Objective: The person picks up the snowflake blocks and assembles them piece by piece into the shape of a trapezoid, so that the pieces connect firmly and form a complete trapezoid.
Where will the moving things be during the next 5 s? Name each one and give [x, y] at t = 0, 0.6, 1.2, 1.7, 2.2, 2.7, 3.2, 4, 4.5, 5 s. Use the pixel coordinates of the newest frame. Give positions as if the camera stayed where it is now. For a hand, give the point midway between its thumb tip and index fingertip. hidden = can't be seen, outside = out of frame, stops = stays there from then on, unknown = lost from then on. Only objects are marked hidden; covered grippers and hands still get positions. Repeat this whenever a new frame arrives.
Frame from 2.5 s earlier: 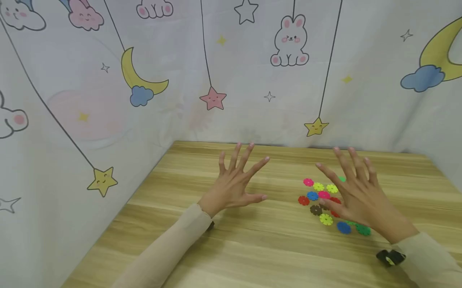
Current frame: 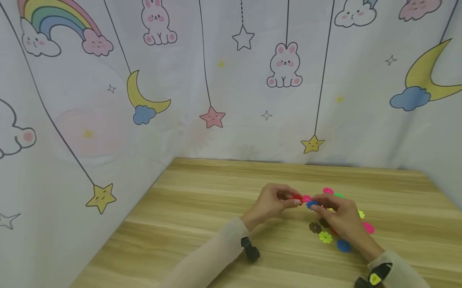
red snowflake block: [297, 198] [290, 171] [288, 165] [289, 168] [292, 175] [284, 194] [274, 197] [276, 200] [276, 201] [277, 203]
blue snowflake block: [312, 205] [310, 177] [302, 166] [303, 166] [302, 174] [293, 192] [281, 194] [284, 198] [285, 199] [285, 201]
pink snowflake block: [306, 198] [306, 198] [306, 198] [306, 198] [306, 198] [306, 198] [306, 198] [297, 196] [294, 196] [292, 198]
left hand: [296, 198] [287, 170] [283, 165] [283, 167] [285, 176] [281, 192] [271, 196] [272, 198] stops
right hand: [306, 202] [307, 179] [301, 168] [301, 169] [298, 178] [295, 189] [299, 191] [289, 194] [287, 194] [285, 197]

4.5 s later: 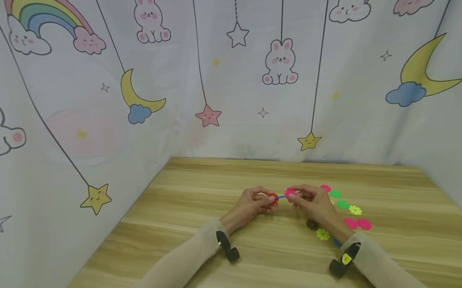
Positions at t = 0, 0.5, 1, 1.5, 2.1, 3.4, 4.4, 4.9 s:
red snowflake block: [273, 199] [274, 201] [272, 205] [270, 209] [269, 208] [267, 204] [267, 207] [269, 209]
blue snowflake block: [282, 197] [281, 199] [280, 194] [275, 204] [275, 202] [274, 198] [275, 200] [275, 203]
pink snowflake block: [326, 188] [326, 188] [326, 188] [326, 188] [326, 188] [296, 186] [291, 192] [291, 195]
left hand: [269, 197] [269, 199] [273, 193] [276, 195] [275, 193] [275, 189] [277, 193] [278, 194]
right hand: [284, 192] [281, 195] [283, 191] [282, 194] [317, 181] [291, 185] [286, 191] [286, 193]

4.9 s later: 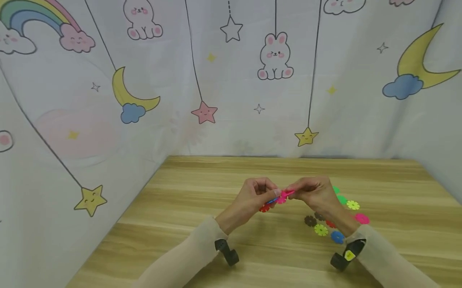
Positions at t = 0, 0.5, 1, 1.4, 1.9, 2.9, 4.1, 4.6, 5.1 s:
red snowflake block: [266, 207] [263, 208] [260, 208] stops
pink snowflake block: [282, 198] [277, 187] [276, 195] [274, 199] [272, 197] [274, 199] [274, 198] stops
pink snowflake block: [288, 193] [284, 184] [282, 192] [281, 194] [279, 193] [282, 194] [280, 194] [280, 192] [279, 189]
green snowflake block: [336, 190] [336, 190] [336, 190] [336, 190] [336, 190] [334, 190] [303, 184] [291, 189] [290, 188]
right hand: [283, 191] [282, 180] [280, 183] [285, 181] [310, 173] [326, 185] [297, 182] [286, 188] [287, 187]

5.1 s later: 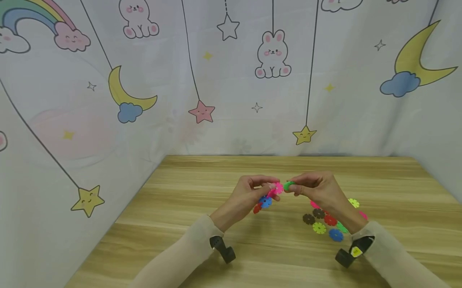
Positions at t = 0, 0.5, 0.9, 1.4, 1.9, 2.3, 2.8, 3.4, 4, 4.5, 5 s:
red snowflake block: [257, 208] [257, 210] [260, 215] [261, 216] [251, 211] [247, 208] [247, 209] hidden hidden hidden hidden
blue snowflake block: [265, 202] [265, 204] [267, 206] [266, 206] [260, 205] [257, 203] stops
pink snowflake block: [277, 188] [277, 189] [278, 192] [274, 192] [271, 186] [268, 184] [269, 185] [268, 182] stops
green snowflake block: [288, 186] [286, 187] [284, 187] [283, 185] [282, 188] [280, 188] [282, 189] [280, 186] stops
yellow snowflake block: [310, 195] [310, 195] [310, 195] [310, 195] [310, 195] [310, 195] [310, 195] [291, 186] [289, 183] [288, 186] [286, 184]
right hand: [285, 185] [283, 188] [281, 189] [283, 184] [286, 183] [301, 187] [298, 193] [285, 184] [285, 179] [283, 182] [281, 182]

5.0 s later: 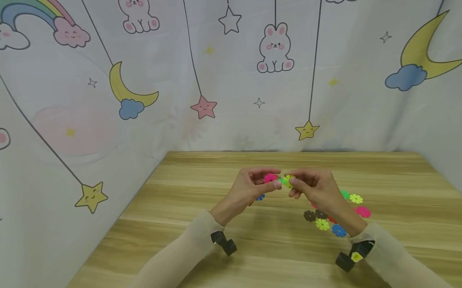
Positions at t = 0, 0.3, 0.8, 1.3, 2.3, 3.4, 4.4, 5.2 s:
red snowflake block: hidden [253, 203] [256, 223] [254, 225] [260, 231] [264, 236] [261, 235] [263, 241]
blue snowflake block: [261, 197] [261, 195] [259, 214] [257, 214] [261, 219] [265, 223] [261, 222] [262, 229]
pink snowflake block: hidden hidden [262, 205] [260, 205] [262, 209] [267, 213] [263, 212] [262, 219]
pink snowflake block: [270, 178] [270, 177] [265, 197] [263, 197] [264, 200] [268, 203] [265, 202] [262, 208]
green snowflake block: [283, 182] [281, 179] [275, 194] [272, 192] [272, 193] [277, 195] [273, 194] [270, 201]
yellow snowflake block: [289, 181] [288, 178] [282, 189] [280, 187] [280, 189] [286, 191] [281, 190] [277, 198]
yellow snowflake block: hidden hidden hidden hidden [317, 187] [292, 185] [289, 185] [286, 188]
left hand: [275, 177] [274, 175] [276, 183] [275, 182] [276, 183] [280, 186] [277, 184] [279, 181]
right hand: [284, 179] [285, 172] [280, 178] [293, 178] [307, 185] [288, 184] stops

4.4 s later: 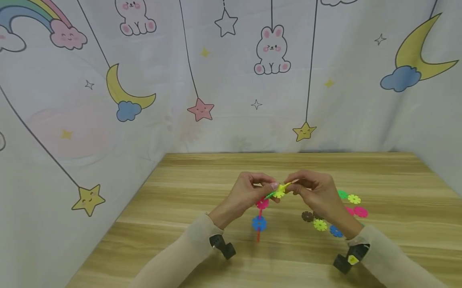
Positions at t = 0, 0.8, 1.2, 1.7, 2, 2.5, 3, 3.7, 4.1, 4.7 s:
pink snowflake block: [263, 203] [260, 209] [259, 208] [261, 209] [262, 209] stops
green snowflake block: [270, 195] [267, 202] [267, 200] [268, 201] [268, 202] [269, 202] hidden hidden hidden [266, 206]
yellow snowflake block: [279, 191] [274, 199] [274, 198] [276, 199] [276, 199] [277, 200] [279, 202] [276, 202] stops
yellow snowflake block: [287, 186] [284, 189] [283, 188] [284, 189] [284, 189] [285, 191] [287, 194] stops
pink snowflake block: [314, 204] [314, 204] [314, 204] [316, 202] [313, 194] [303, 186] [296, 188] [292, 189] stops
right hand: [283, 184] [283, 185] [303, 193] [304, 200] [302, 193] [296, 187] [290, 186] [287, 185] stops

